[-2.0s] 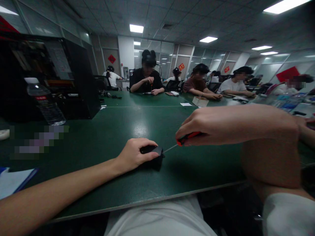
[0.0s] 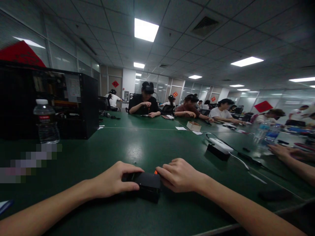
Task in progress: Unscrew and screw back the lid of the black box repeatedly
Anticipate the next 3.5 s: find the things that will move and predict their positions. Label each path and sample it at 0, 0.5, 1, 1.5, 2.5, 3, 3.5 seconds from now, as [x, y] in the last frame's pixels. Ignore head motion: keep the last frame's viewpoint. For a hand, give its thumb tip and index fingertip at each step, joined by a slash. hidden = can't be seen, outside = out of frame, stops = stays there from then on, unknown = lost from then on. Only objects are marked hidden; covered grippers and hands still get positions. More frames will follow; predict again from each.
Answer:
orange and black screwdriver: [157, 172] [157, 172] [153, 170] [162, 163] stops
black box: [147, 191] [148, 192] [147, 191] [145, 188] [161, 186] [238, 163] [245, 170]
flat black box lid: [146, 180] [146, 181] [146, 182] [145, 177] [140, 157] [148, 170] [154, 175]
left hand: [141, 189]/[147, 177] [142, 192]/[147, 177] [141, 191]/[147, 177] [140, 186]/[145, 172] [141, 159]/[140, 164] [146, 169]/[144, 175] [149, 174]/[146, 176]
right hand: [160, 177]/[159, 173] [161, 178]/[156, 174] [156, 173]/[150, 169] [165, 167]/[162, 164] [171, 203]/[154, 178] [239, 167]/[235, 157] [194, 166]/[191, 166]

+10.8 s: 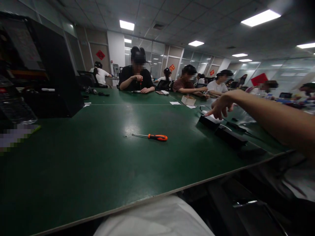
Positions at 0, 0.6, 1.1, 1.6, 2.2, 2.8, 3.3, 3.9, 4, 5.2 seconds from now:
orange and black screwdriver: [151, 136] [151, 136] [151, 136] [151, 136] [151, 136] [157, 113] [149, 116] stops
black box: [209, 123] [199, 121] [190, 119] [140, 147] [136, 145] [136, 145] [136, 145] [138, 145] stops

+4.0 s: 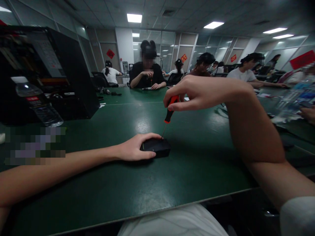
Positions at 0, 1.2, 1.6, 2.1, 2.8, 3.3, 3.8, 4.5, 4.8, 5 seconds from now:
right hand: [169, 111]/[166, 111] [163, 108]/[170, 110] [162, 108]/[181, 110] [162, 105]/[186, 108] [155, 107]/[171, 107] [157, 103]/[175, 104] [156, 104]/[175, 104] [164, 118]/[159, 119] [163, 118]/[156, 119] [162, 122]/[156, 121]

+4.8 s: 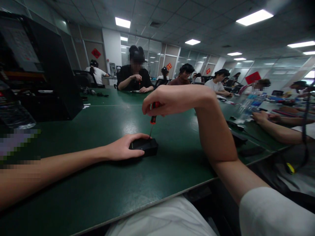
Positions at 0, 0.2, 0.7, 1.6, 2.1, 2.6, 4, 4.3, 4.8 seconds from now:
orange and black screwdriver: [153, 122] [151, 122] [152, 122] [145, 128] [143, 129] [142, 131] [178, 148] stops
left hand: [145, 153]/[151, 139] [145, 153]/[151, 139] [145, 154]/[151, 139] [145, 154]/[152, 140] [146, 154]/[152, 140] [147, 161]/[151, 148] [149, 159]/[152, 149] stops
right hand: [152, 118]/[146, 119] [152, 121]/[145, 120] [151, 117]/[145, 119] [147, 126]/[142, 126] [145, 129]/[136, 129] [146, 130]/[144, 133] [184, 149]/[175, 150] [182, 150]/[173, 151] [182, 151]/[173, 150]

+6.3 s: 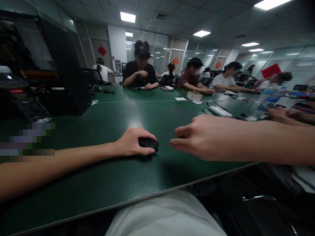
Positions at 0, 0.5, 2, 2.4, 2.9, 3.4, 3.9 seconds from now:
orange and black screwdriver: [171, 144] [176, 144] [164, 141] [158, 134] [158, 135] [165, 133] [157, 128]
left hand: [154, 151]/[157, 142] [155, 153]/[157, 142] [145, 150]/[149, 138] [147, 148]/[150, 136] [148, 143]/[150, 134] stops
right hand: [180, 145]/[177, 147] [183, 148]/[174, 143] [170, 142]/[165, 139] [165, 137]/[159, 134] [159, 138]/[153, 136] [166, 136]/[163, 135] [159, 138]/[155, 130]

